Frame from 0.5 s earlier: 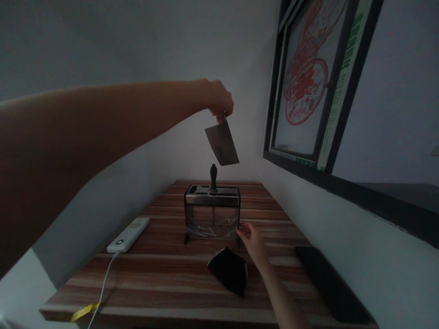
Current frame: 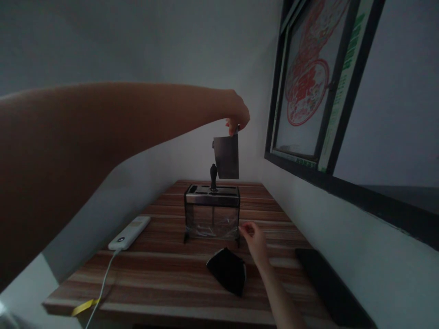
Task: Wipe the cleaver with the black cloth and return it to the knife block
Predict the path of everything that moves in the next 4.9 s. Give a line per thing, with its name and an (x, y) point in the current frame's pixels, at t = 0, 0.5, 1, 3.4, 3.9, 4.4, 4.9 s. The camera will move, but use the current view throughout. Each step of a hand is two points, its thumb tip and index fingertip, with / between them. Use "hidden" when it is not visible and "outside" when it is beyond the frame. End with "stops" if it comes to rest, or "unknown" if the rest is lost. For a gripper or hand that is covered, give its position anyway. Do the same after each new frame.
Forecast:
steel cleaver: (224, 152) (225, 163) (223, 166) (224, 210) (224, 210) (224, 207) (224, 205)

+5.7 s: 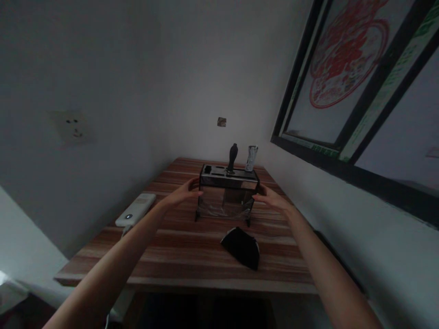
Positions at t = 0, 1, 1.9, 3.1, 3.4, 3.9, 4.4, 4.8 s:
steel and black knife block: (227, 193) (228, 193) (270, 196) (276, 197) stops
left hand: (203, 193)/(205, 179) (206, 192)/(207, 177) (246, 195)/(244, 177) (254, 197)/(250, 180) (255, 198)/(249, 179) (257, 197)/(250, 179) (251, 199)/(243, 179) (238, 226)/(239, 223)
right hand: (253, 198)/(248, 183) (253, 195)/(250, 182) (295, 196)/(292, 187) (300, 201)/(295, 192) (301, 202)/(297, 193) (303, 201)/(298, 193) (303, 200)/(299, 192) (302, 223)/(299, 221)

